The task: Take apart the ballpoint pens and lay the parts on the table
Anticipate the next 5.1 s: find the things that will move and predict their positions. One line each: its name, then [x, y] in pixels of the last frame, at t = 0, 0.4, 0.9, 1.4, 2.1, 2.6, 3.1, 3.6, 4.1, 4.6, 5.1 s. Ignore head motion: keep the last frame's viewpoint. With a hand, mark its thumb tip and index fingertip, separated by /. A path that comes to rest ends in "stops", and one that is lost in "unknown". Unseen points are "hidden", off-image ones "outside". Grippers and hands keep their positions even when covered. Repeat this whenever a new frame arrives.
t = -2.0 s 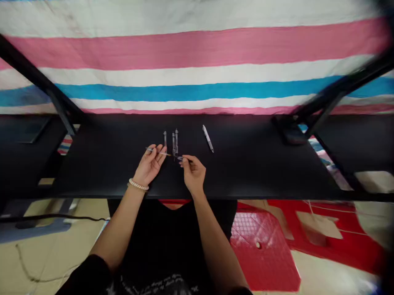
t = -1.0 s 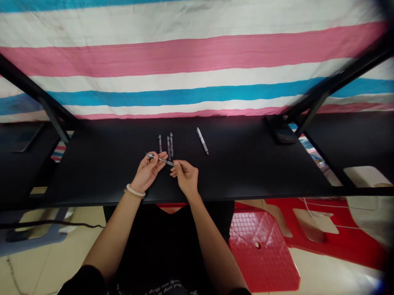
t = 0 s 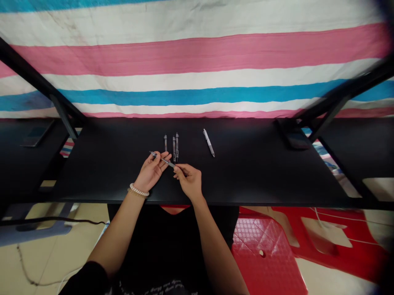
grey ballpoint pen: [166, 161] [166, 160] [167, 162] [161, 167] [163, 168] [162, 168] [162, 165] [199, 153] [211, 150] [213, 140] [210, 142]
left hand: [161, 154]/[159, 155] [163, 156]/[160, 155] [159, 154]/[159, 153] [149, 156]/[147, 161] [146, 155]/[148, 157] [146, 155]/[148, 157] [139, 152]/[151, 153] [168, 161]/[169, 158] [171, 160]/[172, 158] [174, 156]/[175, 155] [171, 157]/[174, 157]
right hand: [175, 166]/[173, 168] [175, 168]/[172, 167] [174, 168]/[170, 169] [166, 175]/[165, 175] [167, 175]/[166, 174] [166, 175]/[166, 174] [169, 172]/[168, 173] [203, 159]/[200, 158] [207, 159]/[206, 154] [208, 154]/[211, 148] [195, 158]/[196, 152]

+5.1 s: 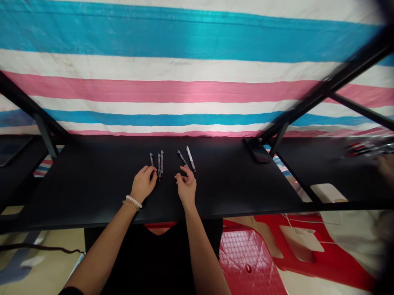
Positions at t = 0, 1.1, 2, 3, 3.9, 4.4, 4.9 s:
grey ballpoint pen: [152, 163] [149, 165] [147, 160] [149, 174] stops
left hand: [156, 173]/[158, 173] [154, 173]/[156, 174] [152, 168]/[153, 166] [154, 173]/[152, 174] stops
right hand: [178, 173]/[179, 167] [175, 172]/[175, 167] [167, 177]/[164, 177] [164, 177]/[162, 177] [163, 181]/[159, 179] [163, 179]/[161, 174] [161, 180]/[159, 178]

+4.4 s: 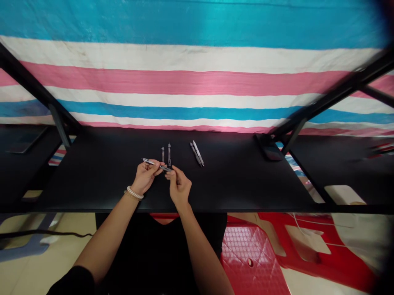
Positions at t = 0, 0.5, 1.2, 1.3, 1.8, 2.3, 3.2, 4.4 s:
grey ballpoint pen: [158, 166] [159, 166] [160, 167] [160, 167] [157, 165] [160, 167] [159, 166] [151, 172]
left hand: [160, 164]/[158, 164] [160, 164]/[159, 165] [161, 164]/[159, 165] [161, 164]/[160, 165] [157, 161]/[156, 162] [159, 163]/[158, 164] [159, 163]/[158, 163] [137, 154]/[140, 171]
right hand: [171, 172]/[169, 167] [169, 173]/[166, 170] [168, 174]/[168, 167] [169, 172]/[168, 167] [171, 173]/[170, 170] [169, 174]/[168, 172] [168, 172]/[167, 171] [159, 177]/[159, 182]

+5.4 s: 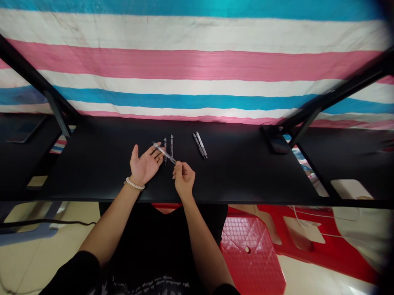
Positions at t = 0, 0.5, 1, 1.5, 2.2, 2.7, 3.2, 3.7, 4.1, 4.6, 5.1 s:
grey ballpoint pen: [166, 154] [187, 152] [191, 149] [195, 148] stops
grey ballpoint pen: [165, 150] [165, 150] [165, 150] [165, 150] [164, 151] [161, 154] [160, 157] [160, 157] [162, 158] [162, 158] [158, 155]
left hand: [137, 143]/[158, 145] [157, 153]/[160, 150] [157, 153]/[159, 151] [159, 154]/[160, 153] [156, 153]/[154, 154] [159, 150]/[160, 150] [161, 154]/[161, 155] [161, 154]/[161, 154] [161, 153]/[160, 153] [161, 153]/[158, 154] [154, 147]/[152, 150]
right hand: [177, 161]/[174, 171] [194, 157]/[186, 164] [187, 158]/[195, 153] [185, 160]/[198, 150] [167, 162]/[166, 160] [178, 161]/[172, 168] [173, 163]/[168, 162] [170, 162]/[166, 160] [169, 163]/[170, 157] [168, 164]/[168, 160] [176, 162]/[175, 160]

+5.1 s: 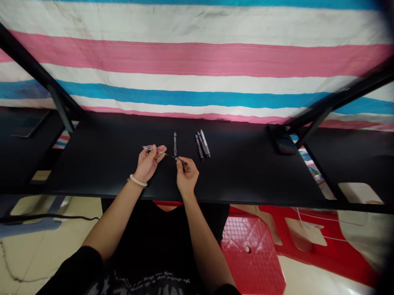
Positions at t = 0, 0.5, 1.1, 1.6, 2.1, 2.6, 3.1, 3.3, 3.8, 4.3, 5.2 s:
grey ballpoint pen: [161, 153] [165, 157] [164, 156] [162, 156] [162, 156] [161, 157] [159, 157] [157, 157] [156, 162] [156, 162] [190, 156]
left hand: [157, 144]/[155, 147] [165, 151]/[161, 153] [162, 148]/[159, 151] [160, 147]/[158, 150] [159, 147]/[158, 150] [161, 148]/[158, 150] [154, 144]/[159, 152] [138, 140]/[149, 157] [139, 142]/[145, 159] [139, 142]/[144, 159] [177, 164]/[179, 158]
right hand: [179, 160]/[177, 158] [171, 162]/[172, 161] [172, 160]/[170, 162] [169, 162]/[168, 161] [168, 163]/[168, 160] [169, 162]/[166, 170] [168, 163]/[166, 172] [166, 165]/[164, 170] [162, 166]/[162, 170] [162, 166]/[163, 171] [197, 156]/[196, 161]

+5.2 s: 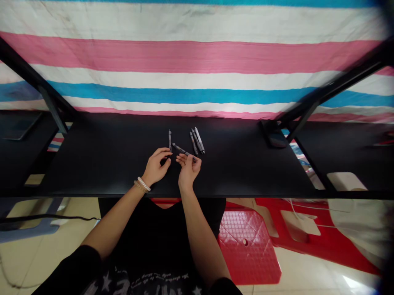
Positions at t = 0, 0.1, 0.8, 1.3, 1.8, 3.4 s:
grey ballpoint pen: [170, 142] [170, 142] [165, 143] [165, 143] [171, 145] [148, 144]
left hand: [172, 161]/[174, 155] [173, 162]/[175, 155] [171, 164]/[174, 157] [169, 160]/[169, 159] [169, 161]/[171, 153] [157, 149]/[151, 144]
right hand: [192, 153]/[191, 157] [192, 153]/[192, 157] [174, 158]/[172, 157] stops

